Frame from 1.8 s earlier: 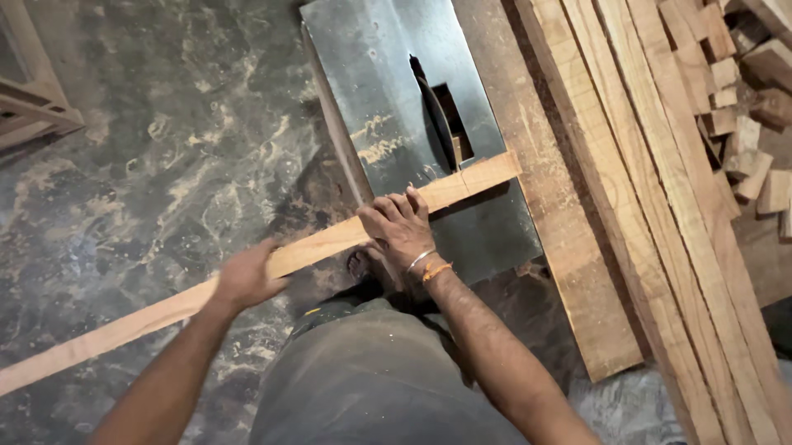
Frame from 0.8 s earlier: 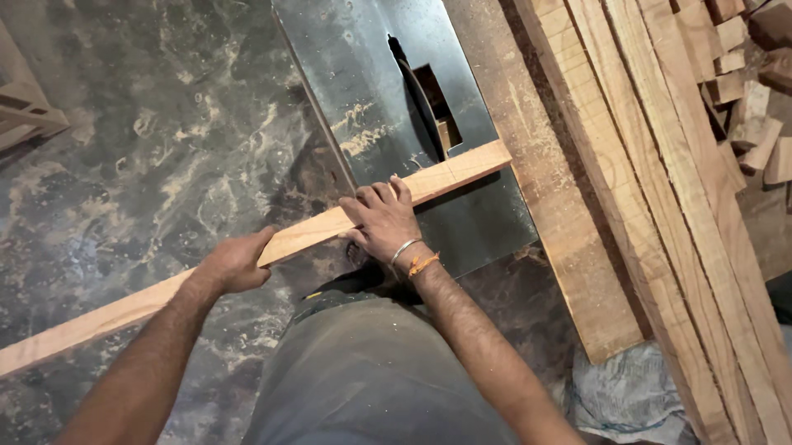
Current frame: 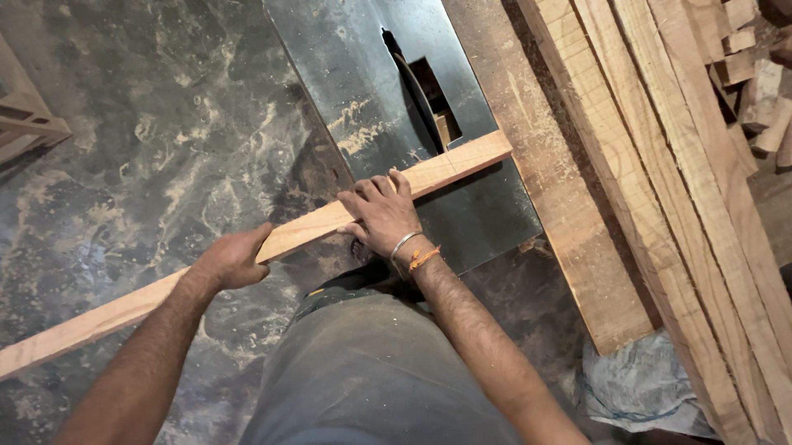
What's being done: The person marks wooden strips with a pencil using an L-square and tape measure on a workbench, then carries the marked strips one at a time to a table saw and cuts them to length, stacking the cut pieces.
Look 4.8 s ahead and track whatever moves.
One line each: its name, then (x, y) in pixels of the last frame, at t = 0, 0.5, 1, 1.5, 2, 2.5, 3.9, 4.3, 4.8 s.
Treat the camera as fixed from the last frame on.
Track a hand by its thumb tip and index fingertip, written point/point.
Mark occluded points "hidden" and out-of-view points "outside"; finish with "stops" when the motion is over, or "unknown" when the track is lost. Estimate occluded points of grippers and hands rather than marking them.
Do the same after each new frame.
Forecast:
long pinkish wooden strip: (198, 278) (194, 273) (191, 266) (187, 266) (185, 262) (182, 256) (191, 294) (212, 346) (205, 333)
left hand: (263, 267)/(267, 238) (259, 262)/(264, 234) (257, 257)/(261, 229) (256, 256)/(263, 227) (252, 250)/(259, 218) (248, 246)/(257, 213) (259, 262)/(261, 238) (278, 305)/(282, 273) (268, 297)/(273, 267)
right hand: (342, 230)/(343, 195) (339, 225)/(340, 191) (341, 220)/(338, 186) (340, 219)/(338, 185) (336, 212)/(333, 176) (328, 205)/(328, 169) (326, 228)/(310, 199) (356, 283)/(342, 246) (357, 251)/(363, 233)

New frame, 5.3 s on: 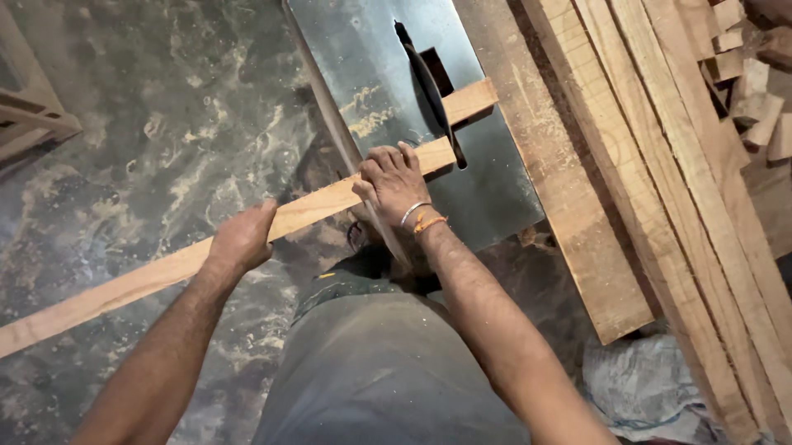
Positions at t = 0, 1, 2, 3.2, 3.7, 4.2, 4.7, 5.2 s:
long pinkish wooden strip: (204, 256) (202, 255) (194, 254) (282, 290) (194, 345) (106, 347) (84, 331) (17, 333)
left hand: (263, 239)/(269, 214) (266, 243)/(265, 216) (263, 238)/(267, 205) (300, 300)/(286, 289) (210, 330)/(185, 320) (130, 346)/(139, 325) (111, 309)/(87, 300) (64, 213)/(51, 196)
right hand: (357, 186)/(364, 172) (354, 182)/(364, 170) (353, 176)/(362, 161) (289, 241)/(284, 225) (117, 309)/(101, 306) outside outside (19, 91)/(42, 85)

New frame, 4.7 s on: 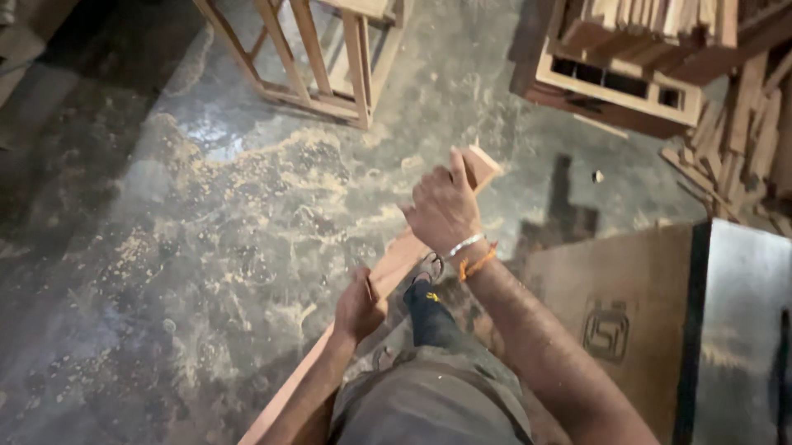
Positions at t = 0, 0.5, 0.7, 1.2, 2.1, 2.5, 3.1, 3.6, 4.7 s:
long pinkish wooden strip: (365, 303) (304, 254) (251, 168) outside outside outside outside outside hidden
left hand: (380, 297)/(374, 278) (413, 212)/(412, 194) (395, 162)/(398, 160) (372, 23)/(370, 25) outside outside (367, 38)/(382, 33) (369, 144)/(376, 150) (391, 377)/(389, 388)
right hand: (405, 205)/(425, 197) (476, 137)/(488, 143) (470, 157)/(477, 153) (397, 100)/(409, 127) outside outside (379, 41)/(381, 37) (381, 143)/(391, 140) (404, 387)/(410, 393)

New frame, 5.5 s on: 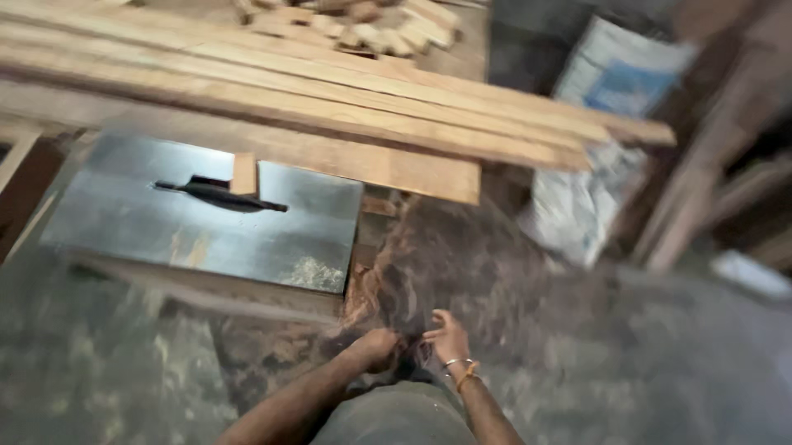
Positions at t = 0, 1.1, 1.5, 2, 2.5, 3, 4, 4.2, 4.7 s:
long yellowish wooden strip with saw marks: (247, 101) (247, 101) (247, 101) (247, 101) (302, 136) (328, 145) outside outside outside
left hand: (397, 353)/(399, 349) (383, 268)/(386, 266) (395, 241)/(397, 241) (415, 219)/(418, 213) (399, 167)/(404, 136) (448, 169)/(444, 164) (319, 370)/(290, 358) (293, 404)/(267, 388) (255, 393)/(226, 383)
right hand: (437, 328)/(432, 310) (260, 165)/(222, 158) (284, 61)/(294, 34) (416, 152)/(418, 130) (436, 169)/(438, 137) (504, 193)/(515, 170) (337, 292)/(325, 266) (309, 310)/(287, 287) (279, 299)/(248, 279)

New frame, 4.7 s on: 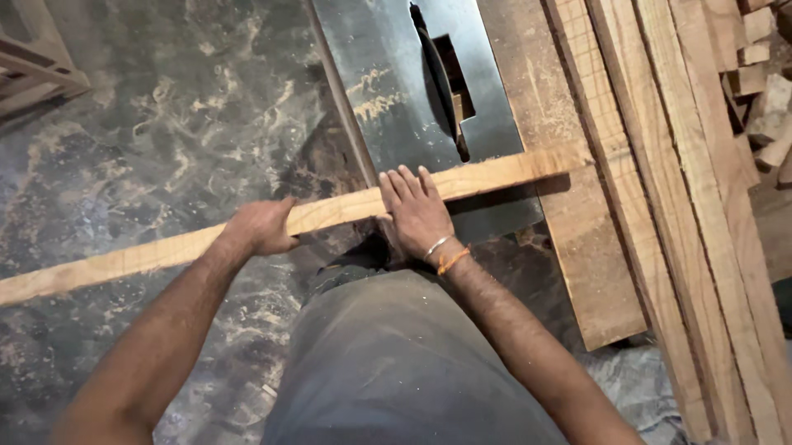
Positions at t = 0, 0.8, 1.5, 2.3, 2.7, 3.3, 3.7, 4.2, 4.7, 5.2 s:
long yellowish wooden strip with saw marks: (235, 237) (247, 232) (246, 226) (245, 218) (243, 212) (238, 214) (237, 208) (236, 203) (215, 206) (211, 270)
left hand: (294, 241)/(288, 208) (308, 231)/(297, 202) (303, 227)/(294, 200) (298, 221)/(291, 193) (298, 214)/(290, 186) (297, 216)/(288, 189) (294, 207)/(284, 180) (291, 202)/(283, 177) (293, 196)/(285, 171) (292, 249)/(287, 219)
right hand: (380, 215)/(382, 174) (381, 188)/(384, 159) (378, 185)/(381, 155) (376, 178)/(379, 147) (373, 173)/(376, 141) (375, 172)/(377, 141) (372, 163)/(374, 132) (369, 157)/(371, 125) (369, 153)/(368, 119) (347, 218)/(339, 180)

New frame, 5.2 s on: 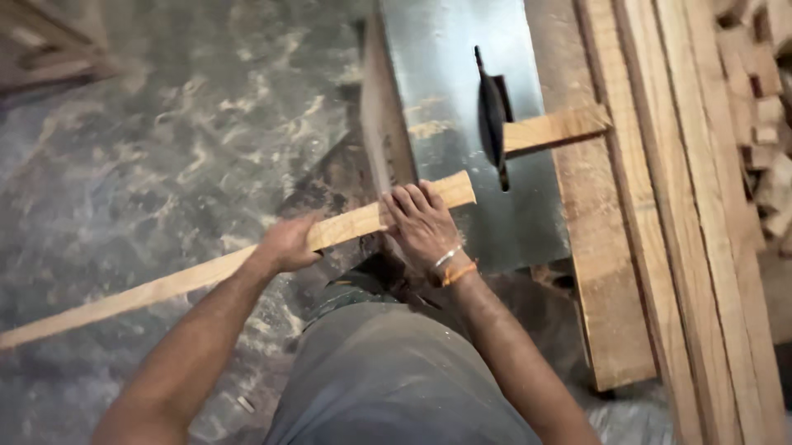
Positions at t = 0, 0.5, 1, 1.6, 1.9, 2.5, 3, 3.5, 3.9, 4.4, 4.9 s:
long yellowish wooden strip with saw marks: (235, 265) (210, 341) (59, 404) outside outside outside outside outside outside outside outside
left hand: (317, 255)/(317, 225) (281, 311)/(278, 297) (111, 378)/(131, 350) (9, 355)/(24, 354) outside outside outside outside outside outside outside
right hand: (387, 230)/(386, 193) (340, 322)/(333, 281) (154, 394)/(176, 355) (69, 377)/(103, 350) (2, 308)/(28, 295) outside outside outside outside outside outside

